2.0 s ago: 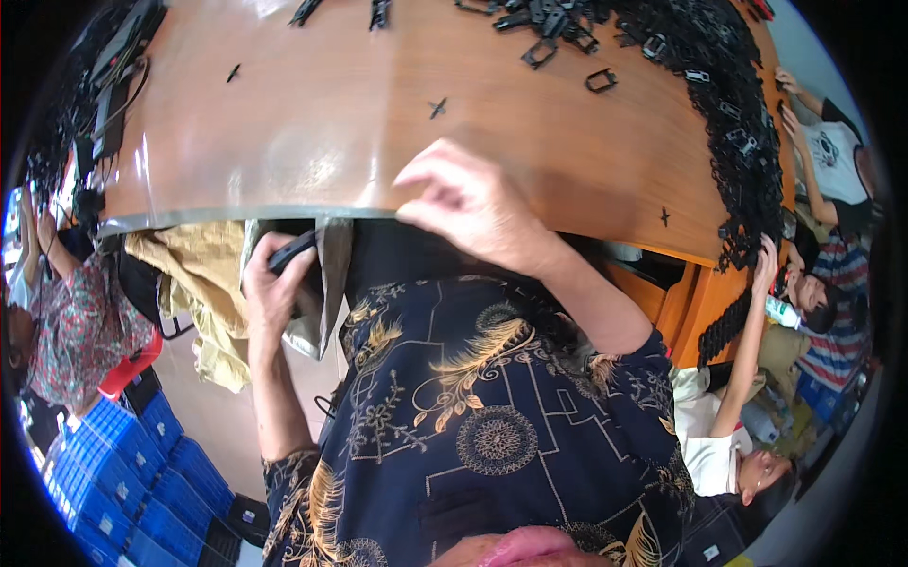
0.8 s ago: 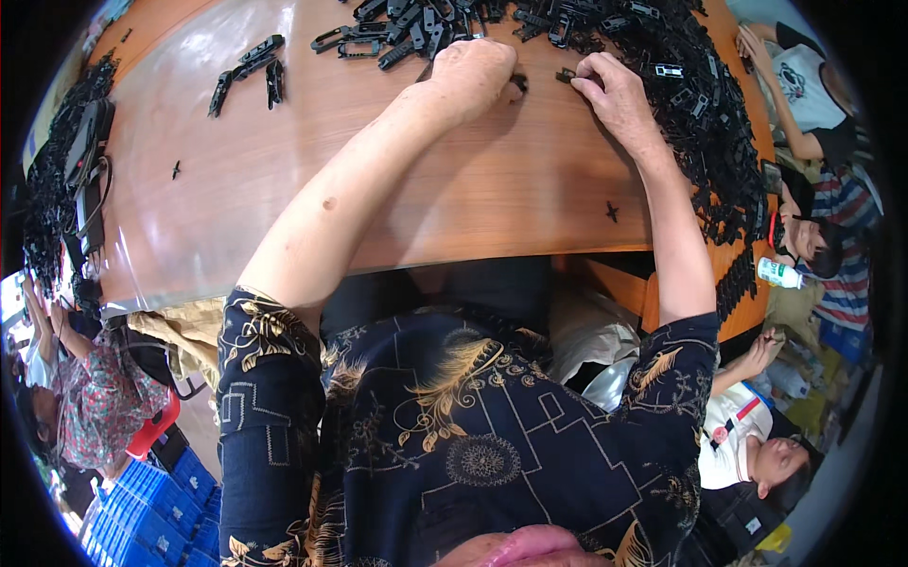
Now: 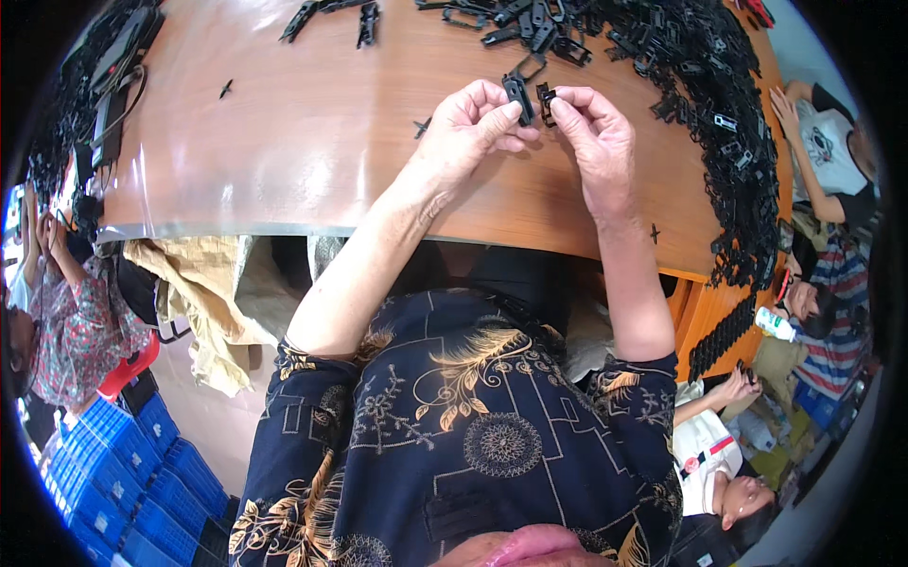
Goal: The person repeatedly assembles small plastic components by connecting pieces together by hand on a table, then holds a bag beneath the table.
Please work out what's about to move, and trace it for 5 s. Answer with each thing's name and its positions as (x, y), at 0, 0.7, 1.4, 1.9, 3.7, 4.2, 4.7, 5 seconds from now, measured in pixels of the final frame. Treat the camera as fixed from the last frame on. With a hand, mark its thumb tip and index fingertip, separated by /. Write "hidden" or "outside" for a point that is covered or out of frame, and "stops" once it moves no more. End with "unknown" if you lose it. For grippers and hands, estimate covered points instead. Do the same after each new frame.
black plastic buckle frame: (518, 99) (489, 104) (488, 126) (449, 131) hidden (458, 142) (451, 177) (458, 192)
black plastic buckle frame: hidden hidden hidden hidden hidden (512, 92) (500, 127) (512, 141)
black plastic buckle lever: (367, 23) (367, 23) (401, 42) (421, 106) hidden hidden hidden hidden
small black plastic insert: (546, 103) (500, 112) hidden hidden hidden hidden hidden hidden
small black plastic insert: hidden hidden hidden hidden hidden (619, 114) (529, 114) (524, 128)
left hand: (514, 105)/(516, 105) (499, 112)/(482, 94) (401, 59)/(392, 28) (429, 136)/(427, 71) (525, 71)/(514, 52) (516, 89)/(515, 78) (482, 111)/(509, 97) (500, 124)/(523, 107)
right hand: (554, 103)/(549, 97) (507, 127)/(499, 105) (507, 126)/(494, 112) (471, 125)/(460, 117) (644, 97)/(659, 103) (628, 105)/(623, 94) (539, 158)/(529, 148) (539, 177)/(525, 165)

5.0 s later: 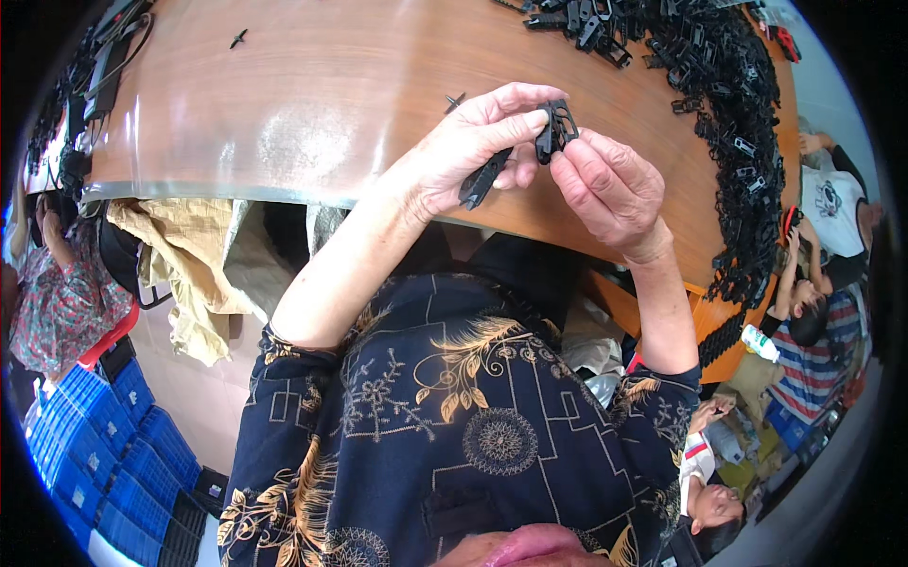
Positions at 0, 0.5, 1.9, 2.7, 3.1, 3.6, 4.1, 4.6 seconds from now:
black plastic buckle frame: (484, 177) (488, 189) (344, 101) (405, 178) (422, 184) (464, 187) (402, 124) (353, 78)
black plastic buckle frame: (548, 133) (553, 154) (478, 110) (470, 105) (462, 119) (488, 126) (412, 101) (412, 101)
black plastic buckle lever: hidden hidden (380, 28) (452, 87) hidden hidden hidden hidden
small black plastic insert: (562, 122) (562, 149) hidden hidden hidden hidden hidden hidden
small black plastic insert: hidden hidden hidden hidden hidden hidden (675, 107) (635, 111)
left hand: (539, 114)/(562, 100) (547, 134)/(562, 137) (391, 23)/(393, 11) (443, 78)/(464, 76) (489, 132)/(479, 123) (517, 141)/(505, 143) (448, 61)/(428, 32) (515, 60)/(507, 49)
right hand: (570, 173)/(559, 160) (568, 193)/(563, 189) (493, 116)/(484, 95) (488, 110)/(479, 100) (500, 136)/(494, 119) (521, 141)/(520, 130) (689, 116)/(684, 97) (640, 120)/(632, 100)

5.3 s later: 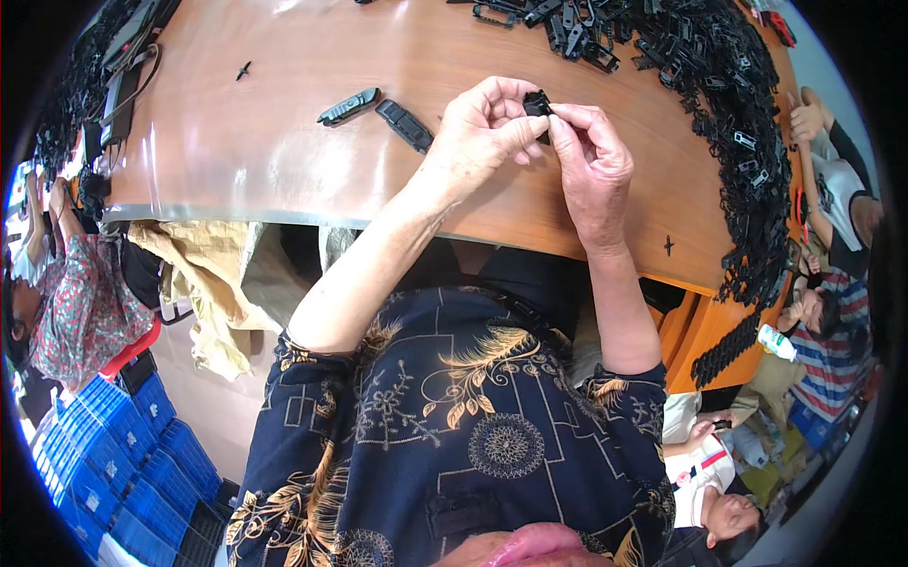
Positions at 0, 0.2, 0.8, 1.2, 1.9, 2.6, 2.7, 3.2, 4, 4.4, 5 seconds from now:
black plastic buckle frame: (536, 111) (527, 110) (527, 106) (515, 108) (496, 123) (534, 142) (523, 167) (486, 150) stops
black plastic buckle frame: hidden hidden hidden hidden hidden hidden hidden hidden (588, 74) (581, 118) (584, 124)
black plastic buckle lever: outside outside outside (453, 45) (487, 117) hidden hidden hidden hidden hidden hidden
small black plastic insert: hidden hidden hidden hidden hidden hidden hidden (696, 116) (683, 124) (679, 131) (679, 131)
small black plastic insert: hidden hidden hidden hidden hidden hidden hidden hidden hidden (695, 113) (602, 116)
left hand: (544, 124)/(540, 98) (532, 120)/(524, 96) outside (435, 33)/(443, 41) (494, 104)/(493, 128) (553, 161)/(539, 161) (538, 190)/(527, 176) (520, 71)/(515, 52) (593, 101)/(562, 90) (588, 114)/(575, 124) (581, 134)/(576, 97)
right hand: (553, 122)/(551, 112) (544, 121)/(543, 108) (536, 118)/(537, 99) (526, 117)/(522, 100) (515, 134)/(513, 121) (559, 152)/(555, 142) (582, 144)/(580, 136) (689, 126)/(697, 118) (679, 118)/(684, 107) (703, 115)/(700, 98) (614, 135)/(613, 124)

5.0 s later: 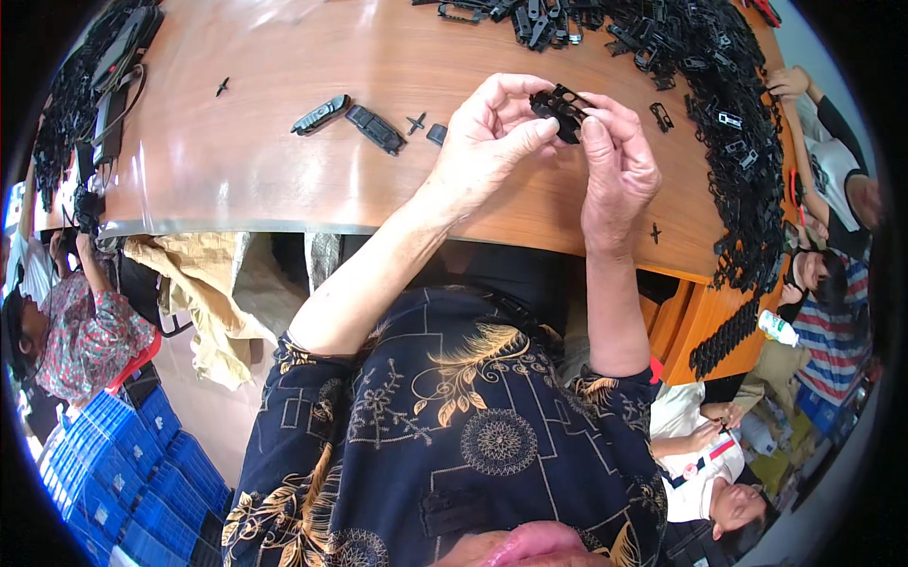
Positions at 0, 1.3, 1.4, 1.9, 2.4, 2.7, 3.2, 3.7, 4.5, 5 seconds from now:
black plastic buckle frame: (553, 113) (512, 92) (505, 93) (463, 103) (473, 124) (461, 136) (455, 140) (307, 158) hidden hidden
black plastic buckle lever: hidden outside (404, 32) (428, 80) (450, 114) hidden hidden hidden hidden hidden
whitish woven sack: (281, 276) (281, 276) (281, 276) (281, 276) (281, 276) (281, 276) (281, 276) (281, 276) (247, 303) (267, 291)
left hand: (550, 124)/(545, 87) (380, 1)/outside (413, 25)/(418, 12) (418, 70)/(439, 56) (453, 121)/(466, 101) (482, 156)/(482, 105) (480, 156)/(455, 87) (322, 110)/(305, 103) (329, 238)/(329, 236) (372, 247)/(375, 234)
right hand: (585, 123)/(584, 111) (523, 105)/(521, 84) (521, 104)/(517, 84) (482, 111)/(477, 94) (494, 132)/(488, 119) (492, 144)/(484, 130) (489, 146)/(483, 123) (479, 177)/(490, 105) (305, 237)/(297, 235) (363, 246)/(344, 248)

